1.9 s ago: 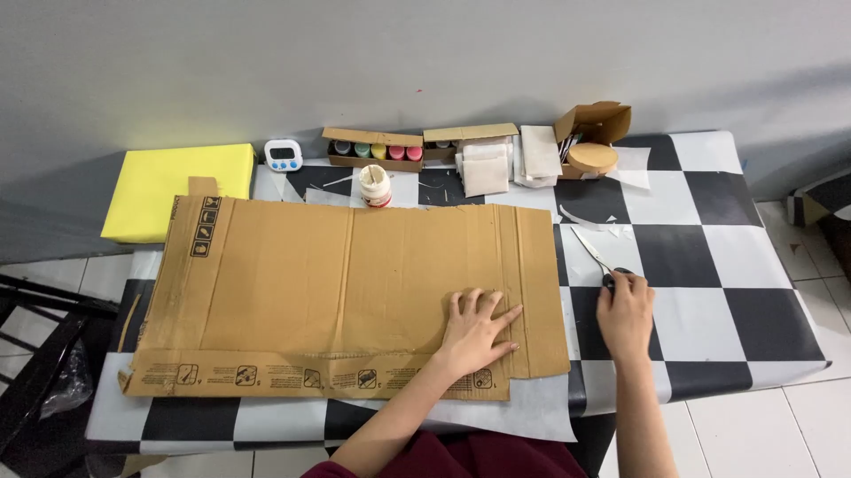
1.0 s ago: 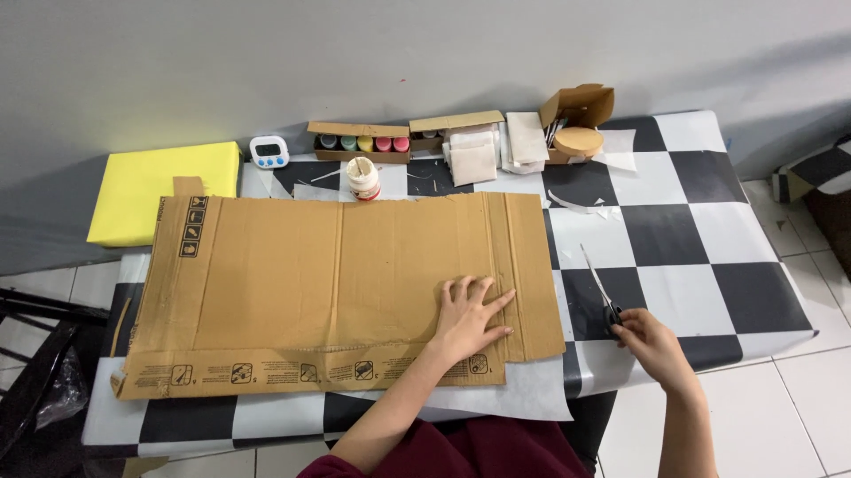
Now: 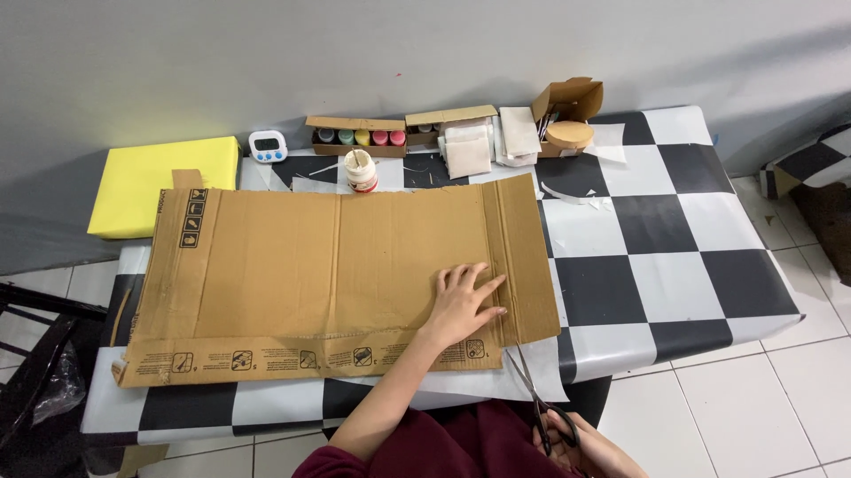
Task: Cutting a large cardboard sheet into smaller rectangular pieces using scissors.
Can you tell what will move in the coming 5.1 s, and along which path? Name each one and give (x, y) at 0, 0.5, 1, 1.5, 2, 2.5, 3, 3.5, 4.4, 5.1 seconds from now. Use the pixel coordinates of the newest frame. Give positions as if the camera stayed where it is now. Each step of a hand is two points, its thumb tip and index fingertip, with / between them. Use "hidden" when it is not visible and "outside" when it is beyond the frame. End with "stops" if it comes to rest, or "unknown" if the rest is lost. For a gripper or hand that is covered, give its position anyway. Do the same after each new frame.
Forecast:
black-handled scissors: (536, 400) (529, 386) (535, 378) (607, 264) (554, 223) (590, 200) (591, 179) (573, 195) (565, 330) (533, 342)
large brown cardboard sheet: (338, 284) (339, 285) (342, 278) (339, 278) (348, 275) (352, 263) (353, 228) stops
left hand: (503, 310)/(503, 278) (473, 383)/(479, 320) (479, 346)/(480, 320) (478, 351)/(478, 326) (479, 356)/(476, 329) (435, 349)/(452, 354) (437, 309)/(436, 340) (442, 296)/(439, 290) (440, 293)/(449, 288) (440, 295)/(447, 290)
right hand: (545, 410)/(540, 435) (536, 392)/(527, 427) (538, 388)/(536, 420) (553, 294)/(568, 283) (530, 248)/(534, 222) (544, 236)/(543, 207) (545, 210)/(550, 186) (538, 219)/(550, 200) (555, 344)/(559, 361) (526, 353)/(536, 371)

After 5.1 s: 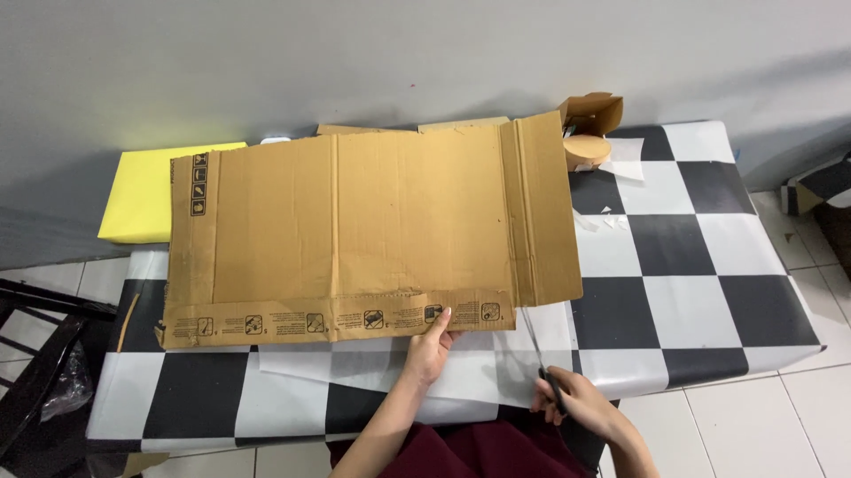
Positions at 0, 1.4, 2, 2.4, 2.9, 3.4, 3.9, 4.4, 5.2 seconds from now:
black-handled scissors: (543, 366) (521, 337) (520, 331) (519, 326) (519, 322) (521, 318) (519, 315) (521, 311) (519, 304)
right hand: (535, 378)/(544, 397) (515, 346)/(521, 368) (514, 342)/(521, 363) (514, 335)/(517, 355) (512, 331)/(519, 353) (514, 327)/(522, 351) (513, 324)/(526, 348) (514, 320)/(523, 342) (512, 314)/(522, 336)

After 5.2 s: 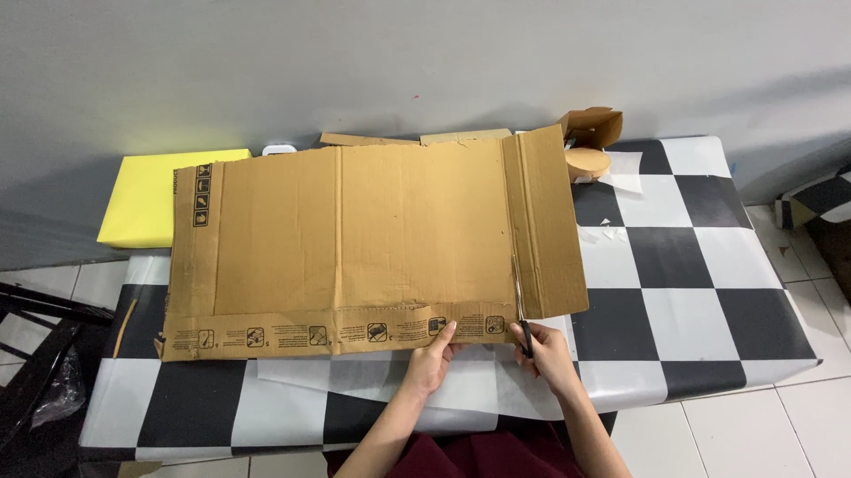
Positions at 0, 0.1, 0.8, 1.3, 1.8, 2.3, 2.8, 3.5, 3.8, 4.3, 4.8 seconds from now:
black-handled scissors: (521, 315) (522, 312) (522, 305) (523, 298) (521, 295) (520, 292) (519, 290) (519, 290) (520, 295) (632, 359) (583, 160)
left hand: (452, 327)/(463, 324) (453, 328)/(463, 325) (453, 329)/(462, 327) (454, 329)/(465, 325) (455, 327)/(468, 326) (454, 326)/(467, 321) (454, 327)/(463, 322) (454, 328)/(464, 323) (451, 326)/(462, 339) (437, 331)/(426, 362) (440, 355)/(443, 353)
right hand: (514, 325)/(523, 346) (512, 321)/(524, 351) (511, 312)/(528, 327) (511, 307)/(531, 324) (512, 303)/(525, 320) (510, 301)/(527, 317) (512, 300)/(527, 317) (510, 298)/(526, 315) (509, 307)/(523, 320) (644, 382)/(638, 375) (574, 169)/(581, 169)

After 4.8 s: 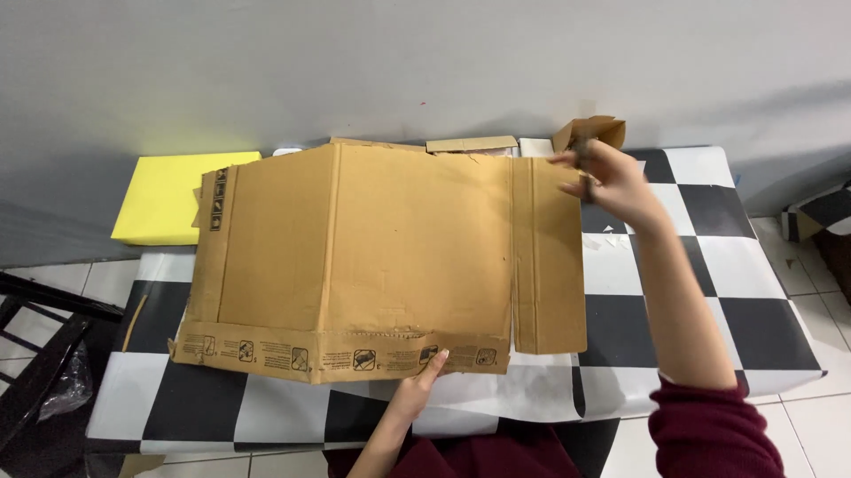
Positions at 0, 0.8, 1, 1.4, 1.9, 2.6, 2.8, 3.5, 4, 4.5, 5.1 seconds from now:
black-handled scissors: (585, 162) (503, 124) (533, 104) (578, 64) (681, 57) (812, 178) (798, 184) (708, 250) (704, 322) (648, 324) (643, 321)
large brown cardboard sheet: (371, 260) (382, 278) (375, 278) (383, 222) (461, 167) (622, 153) (615, 160) (548, 194) (572, 229) (543, 231) (534, 227)
white glue jar with red label: hidden hidden hidden hidden hidden (416, 211) (418, 206) (384, 177) (392, 191) stops
left hand: (443, 352)/(446, 352) (348, 422)/(355, 405) (309, 429)/(285, 370) (295, 344)/(303, 316) (270, 213)/(254, 171) (402, 237)/(415, 198) (408, 221)/(422, 191) (399, 195)/(366, 173) (481, 288)/(473, 247) (443, 254)/(445, 227) (437, 254)/(438, 229)
right hand: (576, 170)/(583, 171) (489, 179)/(462, 125) (521, 182)/(467, 130) (529, 128)/(519, 98) (610, 96)/(619, 68) (778, 157)/(777, 147) (764, 165)/(762, 153) (668, 231)/(677, 228) (662, 304)/(671, 302) (608, 318)/(620, 311) (596, 309)/(617, 305)

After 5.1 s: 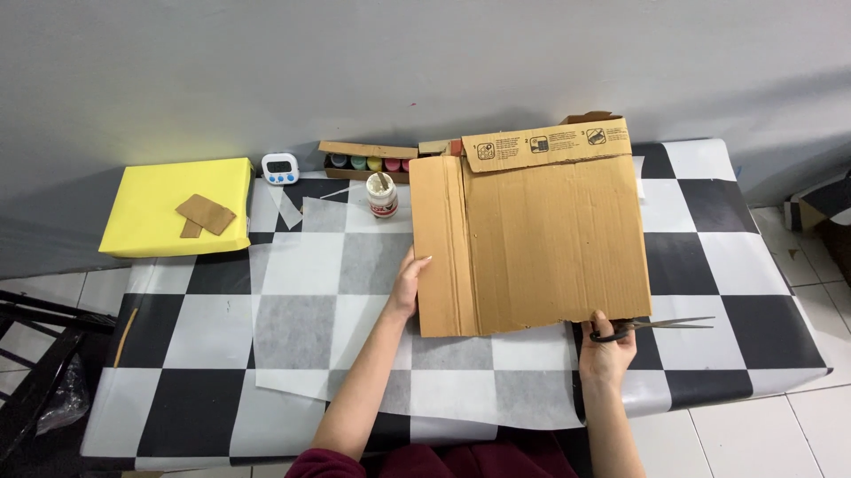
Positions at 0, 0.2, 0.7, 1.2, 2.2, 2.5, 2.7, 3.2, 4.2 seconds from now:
black-handled scissors: (641, 325) (646, 329) (688, 365) (509, 396) (489, 381) (490, 380) (490, 375) (489, 369) (489, 352)
left hand: (430, 261)/(431, 235) (428, 259)/(433, 243) (443, 309)/(431, 291) (442, 314)/(445, 295) (441, 317)/(446, 299) stops
right hand: (593, 314)/(614, 310) (607, 315)/(622, 311) (658, 344)/(663, 342) (517, 424)/(496, 435) (485, 395)/(481, 414) (485, 397)/(482, 415) (488, 388)/(482, 409) (485, 383)/(483, 404) (482, 368)/(485, 389)

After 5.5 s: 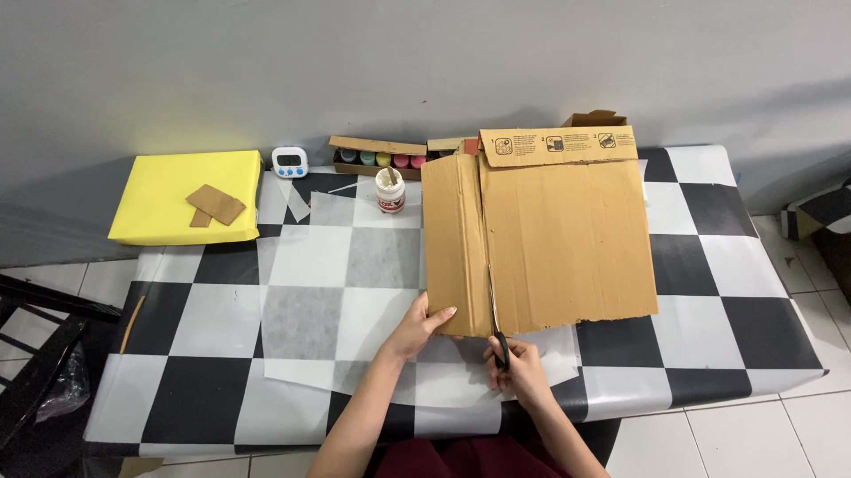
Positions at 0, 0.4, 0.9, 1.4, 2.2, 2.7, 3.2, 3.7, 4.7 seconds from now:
black-handled scissors: (497, 327) (499, 318) (496, 311) (497, 311) (501, 300) (497, 297) (505, 373) (561, 345) (513, 284)
right hand: (489, 338)/(488, 360) (495, 330)/(491, 353) (501, 335)/(491, 340) (499, 329)/(495, 331) (501, 317)/(498, 316) (501, 318)/(501, 312) (517, 391)/(500, 399) (590, 361)/(583, 396) (535, 291)/(514, 325)

